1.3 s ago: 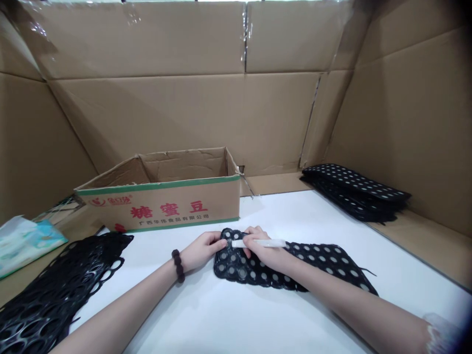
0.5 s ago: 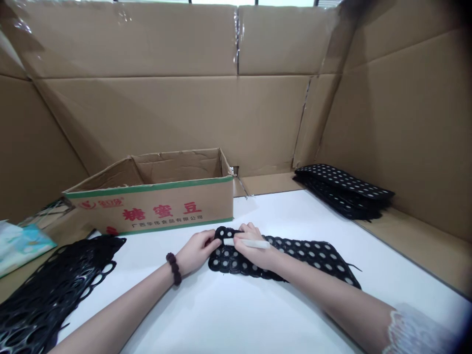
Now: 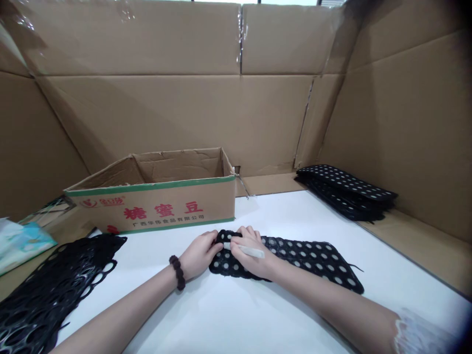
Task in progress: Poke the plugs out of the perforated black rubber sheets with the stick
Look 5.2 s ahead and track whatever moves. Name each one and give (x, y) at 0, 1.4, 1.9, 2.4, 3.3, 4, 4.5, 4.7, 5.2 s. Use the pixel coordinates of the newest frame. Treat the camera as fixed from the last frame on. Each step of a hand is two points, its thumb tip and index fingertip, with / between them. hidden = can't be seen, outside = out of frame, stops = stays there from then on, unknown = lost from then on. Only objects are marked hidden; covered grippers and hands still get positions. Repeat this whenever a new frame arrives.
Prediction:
perforated black rubber sheet: (285, 259) (280, 257) (282, 257) (281, 259) (280, 259) (276, 263) (271, 267) stops
white stick: (244, 250) (245, 247) (234, 248) (246, 246) (237, 252) (248, 233) (251, 234) (248, 237) (245, 242)
left hand: (222, 242)/(219, 248) (222, 242)/(213, 248) (215, 245)/(213, 252) (219, 239)/(213, 245) (219, 249)/(208, 256) (208, 264)/(210, 261) (217, 239)/(213, 247) (216, 240)/(215, 244) (219, 244)/(214, 253)
right hand: (234, 243)/(236, 254) (233, 239)/(237, 253) (226, 244)/(228, 250) (234, 239)/(236, 251) (225, 246)/(231, 259) (238, 230)/(234, 239) (239, 231)/(234, 242) (236, 233)/(230, 241) (232, 238)/(228, 247)

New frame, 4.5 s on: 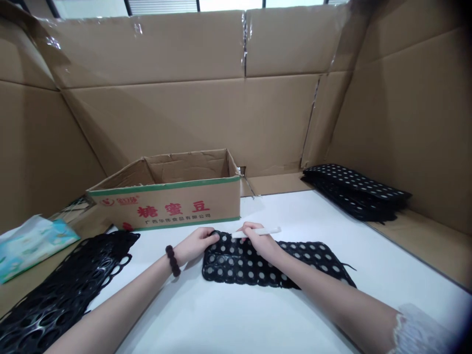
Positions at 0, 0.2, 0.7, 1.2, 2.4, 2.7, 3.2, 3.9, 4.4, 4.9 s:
white stick: (256, 232) (252, 235) (250, 240) (243, 248) (243, 254) (248, 239) (249, 250) (246, 253) (250, 247) (246, 249)
left hand: (223, 236)/(219, 244) (222, 238)/(221, 241) (224, 241)/(220, 249) (224, 241)/(219, 250) (224, 248)/(220, 254) (223, 243)/(220, 248) (221, 256)/(210, 260) (222, 252)/(222, 257) (226, 242)/(220, 247) (226, 244)/(219, 253)
right hand: (244, 229)/(239, 240) (241, 231)/(235, 239) (237, 235)/(233, 244) (232, 237)/(233, 245) (231, 245)/(235, 254) (236, 237)/(241, 251) (234, 248)/(241, 262) (233, 248)/(237, 256) (235, 241)/(240, 248) (232, 248)/(232, 250)

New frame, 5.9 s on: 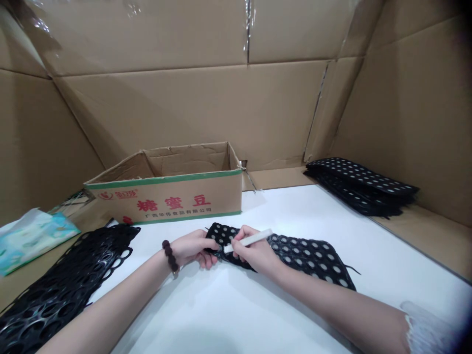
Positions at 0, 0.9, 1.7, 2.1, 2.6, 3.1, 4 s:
white stick: (248, 240) (239, 247) (253, 229) (248, 233) (245, 235) (247, 238) (249, 240)
left hand: (219, 248)/(219, 255) (220, 250)/(217, 262) (226, 250)/(220, 256) (225, 250)/(214, 262) (229, 250)/(218, 265) (228, 253)/(215, 270) (229, 254)/(220, 267)
right hand: (234, 241)/(240, 243) (230, 245)/(231, 247) (238, 232)/(241, 234) (242, 239)/(245, 235) (239, 241)/(239, 241) (240, 244)/(245, 242) (242, 245)/(246, 242)

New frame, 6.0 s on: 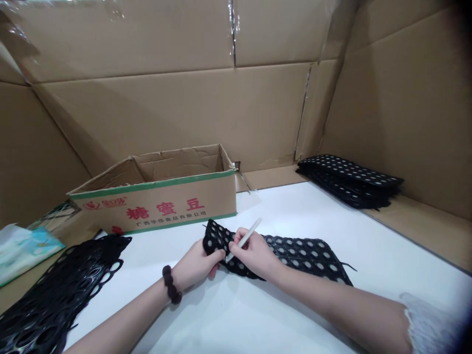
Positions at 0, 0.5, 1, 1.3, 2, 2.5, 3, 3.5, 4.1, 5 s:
perforated black rubber sheet: (274, 256) (273, 258) (282, 258) (279, 255) (274, 258) (280, 262) (275, 278) (272, 280) (275, 263) (273, 262)
white stick: (243, 240) (245, 249) (251, 261) (248, 252) (251, 251) (263, 239) (259, 241) (258, 241) (255, 251) (266, 241)
left hand: (225, 250)/(214, 271) (221, 259)/(212, 276) (226, 269)/(228, 274) (223, 254)/(220, 266) (231, 259)/(228, 262) (239, 257)/(230, 281) (230, 264)/(231, 255) (225, 254)/(222, 264) (231, 247)/(229, 253) (237, 258)/(235, 262)
right hand: (232, 244)/(239, 248) (238, 258)/(243, 269) (233, 258)/(230, 264) (235, 248)/(238, 259) (237, 249)/(245, 262) (257, 241)/(266, 248) (249, 244)/(253, 255) (244, 240)/(253, 252) (241, 236)/(244, 237) (251, 242)/(261, 246)

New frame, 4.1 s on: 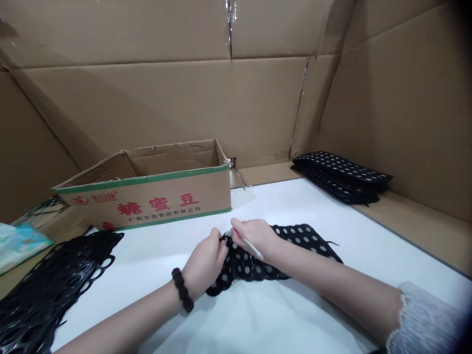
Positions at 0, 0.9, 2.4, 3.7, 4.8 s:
perforated black rubber sheet: (267, 257) (266, 255) (264, 251) (260, 253) (256, 260)
white stick: (248, 245) (259, 235) (256, 237) (259, 227) (251, 239)
left hand: (224, 241)/(223, 248) (230, 252)/(228, 255) (224, 253)/(222, 240) (217, 230)/(219, 232) (227, 242)/(224, 250)
right hand: (235, 231)/(237, 232) (244, 236)/(254, 240) (239, 237)/(250, 249) (243, 225)/(257, 232) (239, 231)/(242, 235)

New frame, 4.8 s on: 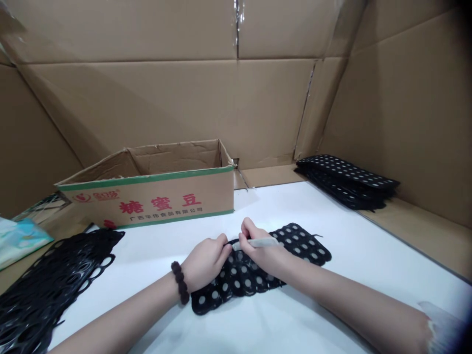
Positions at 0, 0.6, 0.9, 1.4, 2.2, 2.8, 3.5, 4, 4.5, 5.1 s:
perforated black rubber sheet: (260, 265) (264, 267) (261, 266) (258, 265) (262, 258) (261, 257) (262, 259) (262, 257) (262, 255) (265, 254)
white stick: (254, 243) (258, 232) (260, 233) (259, 233) (253, 251) (259, 236) (259, 239) (258, 241) (260, 236) (256, 242)
left hand: (230, 245)/(227, 253) (232, 246)/(227, 253) (231, 255)/(227, 259) (231, 254)/(228, 257) (229, 249)/(225, 255) (233, 250)/(228, 251) (230, 265)/(229, 266) (233, 261)/(231, 263) stops
right hand: (242, 235)/(245, 238) (244, 230)/(243, 240) (248, 229)/(240, 243) (248, 221)/(240, 238) (240, 238)/(240, 242) (245, 231)/(243, 239) (247, 230)/(237, 238) (248, 228)/(237, 237) (250, 226)/(235, 233) (247, 230)/(234, 232)

